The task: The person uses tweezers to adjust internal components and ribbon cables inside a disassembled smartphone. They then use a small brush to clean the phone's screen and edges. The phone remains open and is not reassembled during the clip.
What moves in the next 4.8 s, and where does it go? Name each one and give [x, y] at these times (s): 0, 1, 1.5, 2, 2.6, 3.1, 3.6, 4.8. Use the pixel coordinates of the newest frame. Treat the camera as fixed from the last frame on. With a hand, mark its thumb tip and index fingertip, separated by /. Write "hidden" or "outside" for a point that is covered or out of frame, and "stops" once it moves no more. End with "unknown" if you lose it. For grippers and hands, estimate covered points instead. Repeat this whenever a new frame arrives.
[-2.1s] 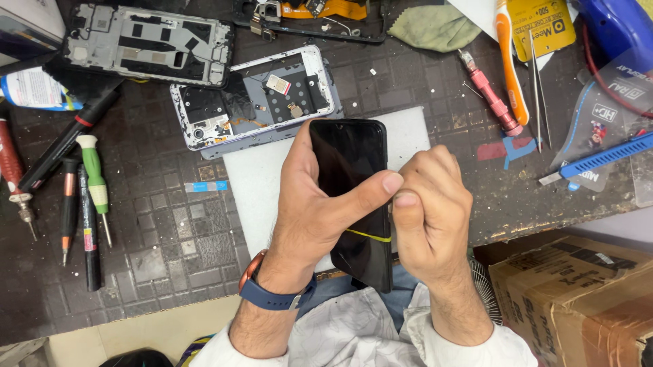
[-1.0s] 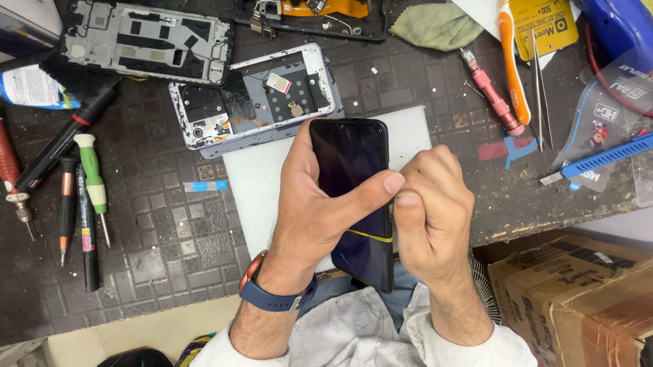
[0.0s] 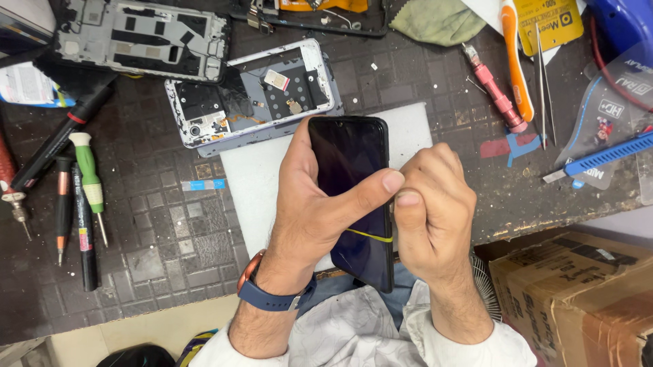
black smartphone with yellow rubber band: [357, 199] [364, 211] stops
left hand: [394, 179]/[362, 127] [384, 166]/[367, 132] [387, 170]/[370, 138] [389, 172]/[370, 142] [391, 173]/[371, 142] [389, 173]/[370, 141] [390, 172]/[370, 140] [389, 173]/[370, 131]
right hand: [396, 188]/[402, 203] [411, 182]/[407, 190] [413, 179]/[411, 192] stops

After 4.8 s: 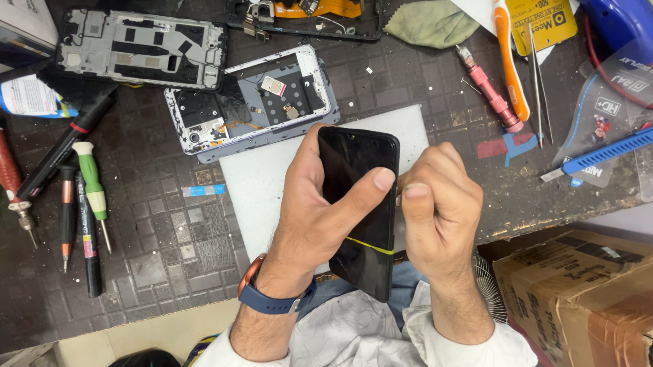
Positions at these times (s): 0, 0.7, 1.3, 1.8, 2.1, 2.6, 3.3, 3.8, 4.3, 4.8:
black smartphone with yellow rubber band: [363, 217] [364, 220] [365, 227] [365, 230] [364, 231] [362, 229] [330, 232] [370, 209] [380, 205] [378, 207]
silver metal tweezers: hidden hidden hidden hidden hidden hidden [437, 211] [463, 230] [473, 220] [468, 222]
left hand: [384, 177]/[366, 135] [389, 178]/[371, 149] [389, 182]/[376, 147] [391, 184]/[377, 145] [392, 184]/[378, 144] [372, 178]/[369, 133] [316, 188]/[315, 129] [398, 238]/[379, 171] [405, 223]/[392, 167] [413, 222]/[385, 174]
right hand: [406, 180]/[407, 198] [407, 182]/[411, 202] [410, 187]/[411, 205] [410, 186]/[413, 205] [409, 188]/[413, 204] [498, 216]/[430, 203] [506, 215]/[422, 202] [543, 234]/[438, 208] [542, 233]/[439, 205] [540, 229]/[437, 209]

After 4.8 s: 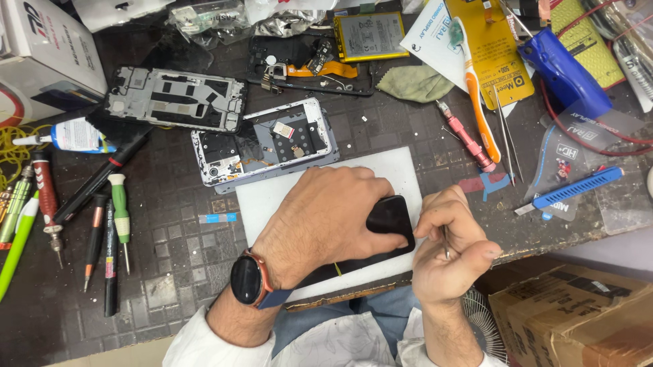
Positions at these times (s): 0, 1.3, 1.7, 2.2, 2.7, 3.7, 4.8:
black smartphone with yellow rubber band: [369, 234] [342, 241] stops
silver metal tweezers: [446, 245] [438, 247] [435, 251] [436, 246] [436, 246] [434, 248] [481, 210]
left hand: [399, 247]/[375, 206] [226, 195]/[213, 195] [228, 193]/[217, 187] [229, 194]/[220, 183] [223, 195]/[213, 180] [228, 195]/[215, 172] [251, 220]/[237, 209]
right hand: [501, 247]/[421, 236] [488, 239]/[416, 231] [487, 237]/[413, 234] [487, 233]/[412, 232] [485, 231]/[412, 233] [485, 235]/[413, 234] [492, 217]/[484, 209]

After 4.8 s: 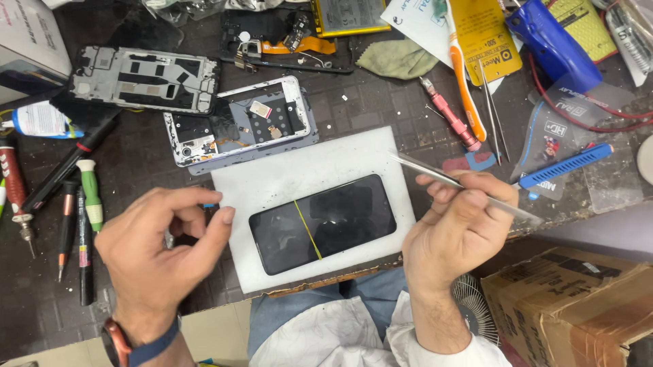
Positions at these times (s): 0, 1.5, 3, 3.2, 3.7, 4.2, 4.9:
black smartphone with yellow rubber band: [322, 224] [362, 280] [346, 217] stops
silver metal tweezers: [465, 190] [476, 253] [448, 261] [434, 268] [427, 275] [418, 284] [420, 280]
left hand: [230, 205]/[214, 194] [396, 286]/[386, 241] [375, 228]/[365, 178] [373, 228]/[363, 177] stops
right hand: [476, 195]/[469, 189] [453, 241]/[467, 233] [415, 235]/[429, 233] [406, 235]/[415, 235] [400, 238]/[410, 238] stops

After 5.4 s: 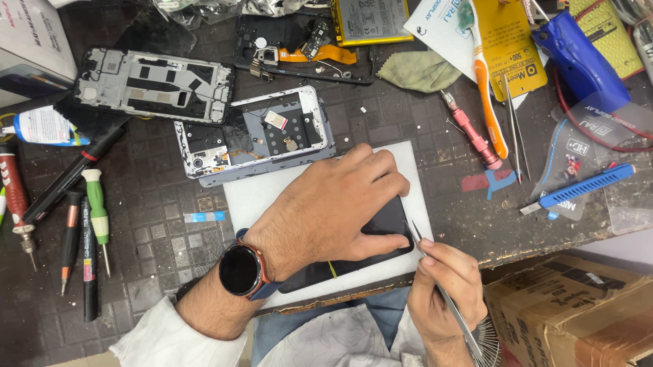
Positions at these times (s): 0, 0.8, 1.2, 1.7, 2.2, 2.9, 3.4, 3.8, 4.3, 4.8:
silver metal tweezers: [446, 294] [444, 290] [446, 289] [447, 288] [449, 286] [452, 285] stops
right hand: [422, 254]/[433, 260] [420, 254]/[432, 258] [422, 252]/[433, 257] [422, 251]/[433, 257] [424, 250]/[436, 255] [425, 249]/[439, 254] stops

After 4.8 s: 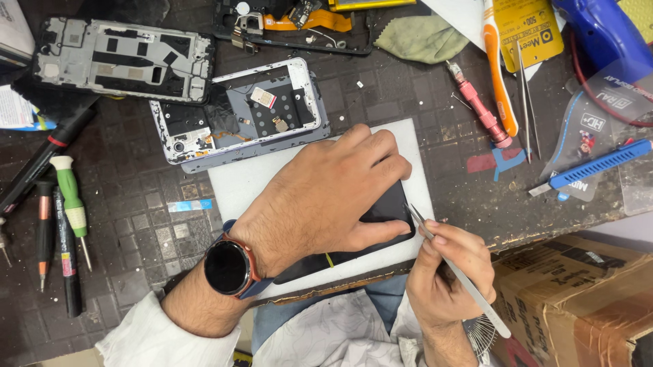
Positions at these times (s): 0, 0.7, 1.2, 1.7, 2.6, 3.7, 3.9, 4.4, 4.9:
silver metal tweezers: [458, 271] [454, 269] [457, 270] [447, 274] [447, 274] [466, 117] [459, 123] [458, 133] [458, 133]
orange and white toothbrush: [493, 51] [493, 51] [493, 51] [493, 51] [493, 51] [493, 51] [493, 51] [489, 42] [592, 1]
left hand: [403, 231]/[387, 175] [402, 230]/[384, 174] [400, 228]/[384, 173] [400, 229]/[385, 173] [399, 223]/[389, 176] [394, 221]/[384, 178] stops
right hand: [430, 232]/[446, 237] [427, 231]/[444, 236] [425, 231]/[444, 238] [418, 230]/[434, 241] [421, 232]/[443, 246] [503, 159]/[518, 152] [492, 152]/[512, 147] [490, 80]/[511, 70] [564, 57]/[572, 32]

